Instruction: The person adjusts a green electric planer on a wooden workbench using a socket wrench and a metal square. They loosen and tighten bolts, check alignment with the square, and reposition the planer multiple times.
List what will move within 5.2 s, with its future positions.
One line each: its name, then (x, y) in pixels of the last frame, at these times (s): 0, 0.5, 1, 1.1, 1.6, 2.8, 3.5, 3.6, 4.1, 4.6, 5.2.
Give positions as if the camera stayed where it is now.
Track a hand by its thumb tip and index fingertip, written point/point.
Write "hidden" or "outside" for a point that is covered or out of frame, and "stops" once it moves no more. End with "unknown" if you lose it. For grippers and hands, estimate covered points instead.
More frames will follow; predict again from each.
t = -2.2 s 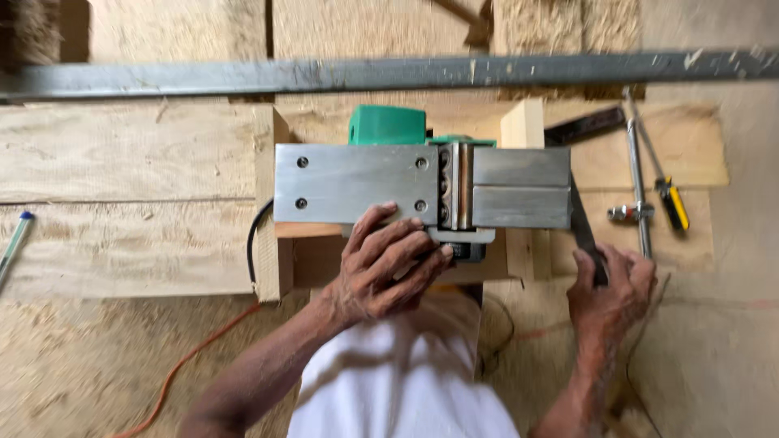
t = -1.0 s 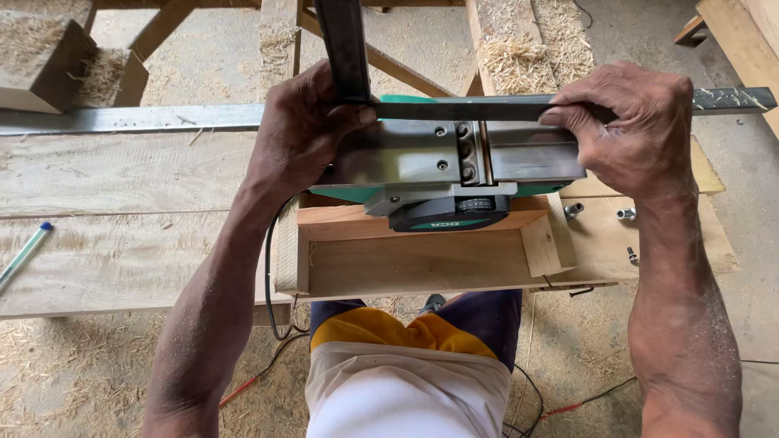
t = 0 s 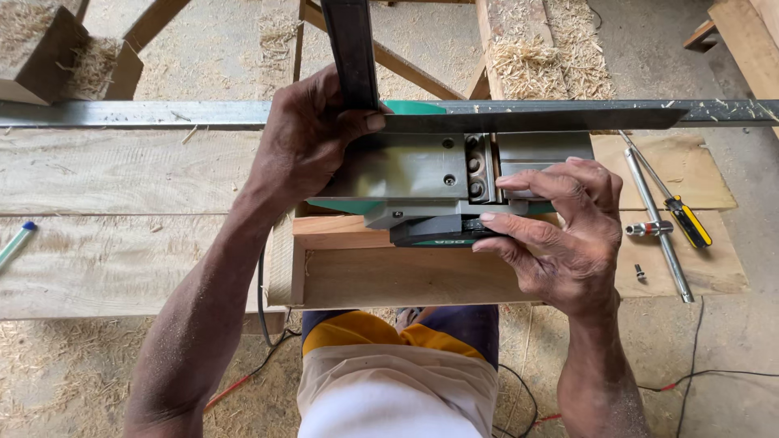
metal try square with black handle: (444, 123) (450, 123) (447, 128) (446, 128) (450, 128) (463, 188) (459, 187) (462, 188) (460, 188) stops
left hand: (380, 125)/(374, 109) (380, 127)/(376, 109) (380, 131)/(372, 117) (380, 132)/(372, 117) (381, 134)/(374, 118) (381, 197)/(379, 178) stops
right hand: (474, 253)/(487, 221) (474, 249)/(471, 224) (477, 252)/(481, 230) (477, 251)/(477, 230) (481, 251)/(485, 232) (482, 244)/(500, 225) (483, 243)/(485, 219) (485, 242)/(488, 221) stops

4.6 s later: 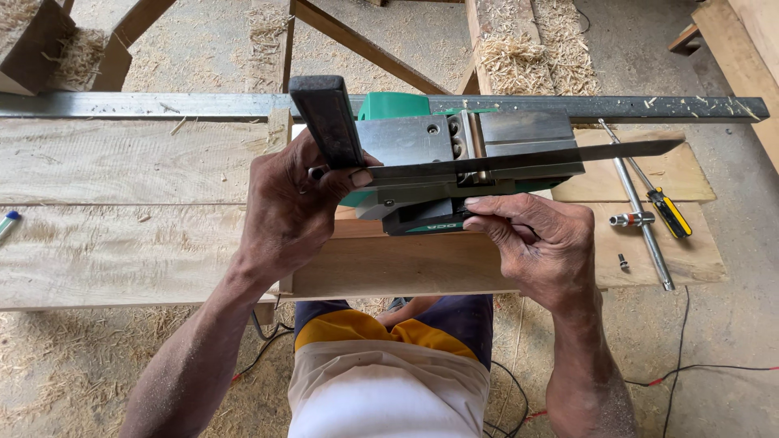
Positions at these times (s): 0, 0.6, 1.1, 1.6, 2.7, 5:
metal try square with black handle: (441, 168) (439, 167) (414, 157) (174, 174) (210, 209) (219, 201)
left hand: (368, 177)/(366, 163) (366, 177)/(362, 162) (339, 174)/(339, 156) (116, 252)/(99, 261) (152, 265)/(151, 291) outside
right hand: (473, 220)/(473, 201) (472, 222)/(470, 203) (472, 222)/(474, 203) (522, 387)/(514, 388) (527, 232)/(529, 218) unknown

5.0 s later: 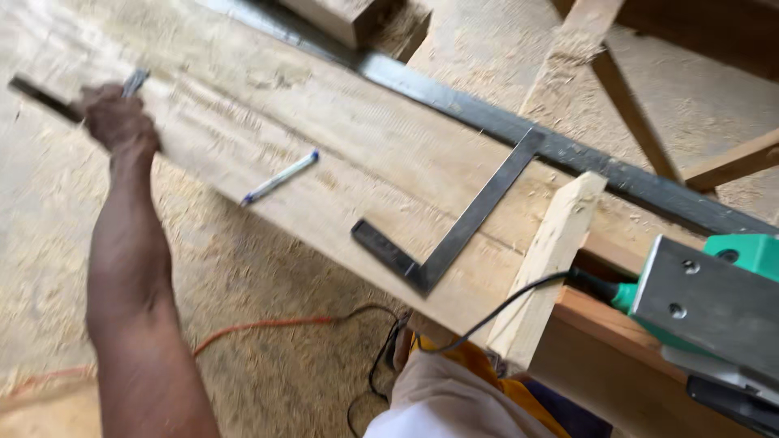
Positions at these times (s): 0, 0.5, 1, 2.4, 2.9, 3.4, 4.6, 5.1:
slotted metal planer blade: (134, 83) (135, 79) (113, 62) outside outside outside outside outside
left hand: (123, 83)/(111, 85) (138, 70)/(122, 82) (119, 70)/(125, 75) outside outside outside outside outside

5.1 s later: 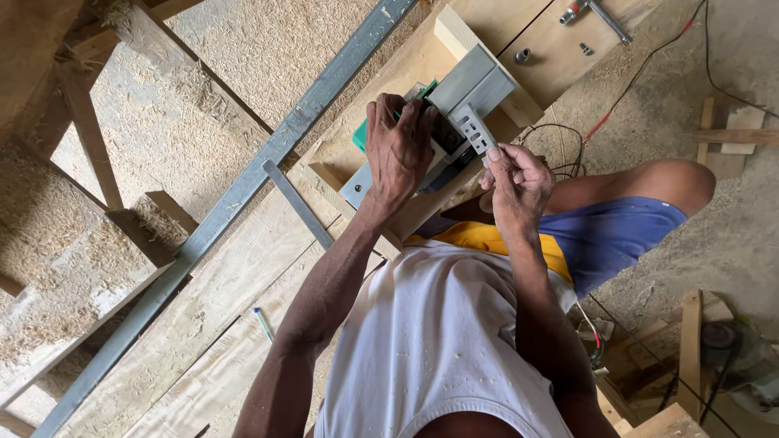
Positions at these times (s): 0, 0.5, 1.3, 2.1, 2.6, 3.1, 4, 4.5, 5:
slotted metal planer blade: (473, 130) (459, 127) (438, 113) (439, 119) (437, 125) (435, 124) (518, 103) (514, 125) (514, 132)
left hand: (424, 116)/(419, 104) (404, 107)/(407, 109) (404, 108)/(405, 106) (418, 101)/(416, 98) (420, 101)/(418, 96) (419, 100)/(417, 97) (422, 120)/(414, 107) (446, 154)/(449, 136) (452, 154)/(451, 138)
right hand: (492, 151)/(489, 150) (476, 144)/(477, 143) (461, 119)/(465, 116) (456, 132)/(460, 129) (452, 135)/(459, 140) (455, 132)/(464, 138) (533, 128)/(536, 129) (530, 149)/(531, 148) (530, 155)/(531, 155)

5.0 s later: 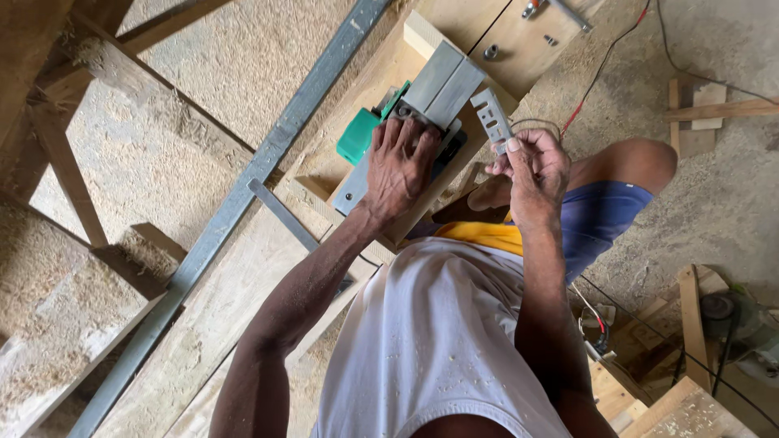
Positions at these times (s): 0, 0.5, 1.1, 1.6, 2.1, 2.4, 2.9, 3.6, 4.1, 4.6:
slotted metal planer blade: (492, 120) (485, 121) (445, 115) (427, 117) (423, 114) (424, 111) (420, 113) (415, 119) stops
left hand: (434, 148)/(432, 132) (398, 117)/(399, 107) (401, 106)/(389, 102) (397, 120)/(391, 107) (388, 114)/(388, 108) (386, 112)/(386, 109) (387, 111)/(386, 109) (394, 102)/(391, 100) (396, 102)/(390, 99) (388, 103)/(383, 97)
right hand: (511, 141)/(511, 141) (504, 138)/(504, 140) (469, 125)/(470, 128) (454, 123)/(456, 128) (448, 117)/(454, 120) (449, 114)/(454, 115) (444, 117)/(449, 120) (438, 130)/(443, 129) (432, 132)/(439, 129) (435, 130)/(435, 125)

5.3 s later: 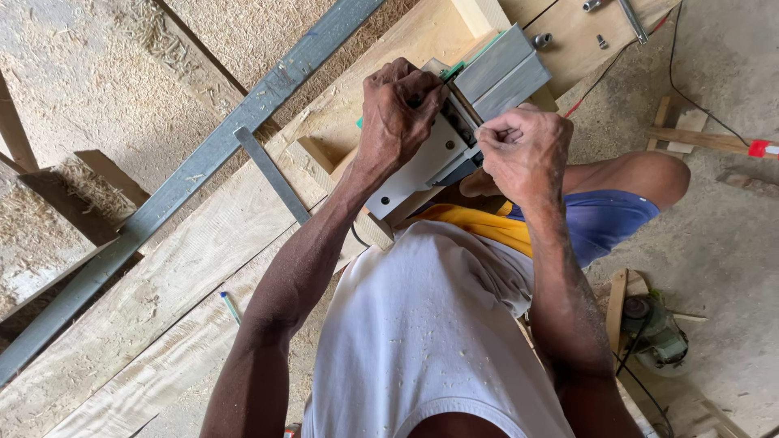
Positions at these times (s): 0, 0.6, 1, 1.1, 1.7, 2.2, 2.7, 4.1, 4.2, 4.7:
left hand: (442, 90)/(438, 86) (435, 93)/(432, 88) (433, 97)/(430, 87) (431, 99)/(429, 87) (430, 109)/(425, 89) (430, 90)/(427, 86) (430, 86)/(429, 83) (437, 117)/(417, 85) (439, 115)/(419, 85) (450, 105)/(433, 78)

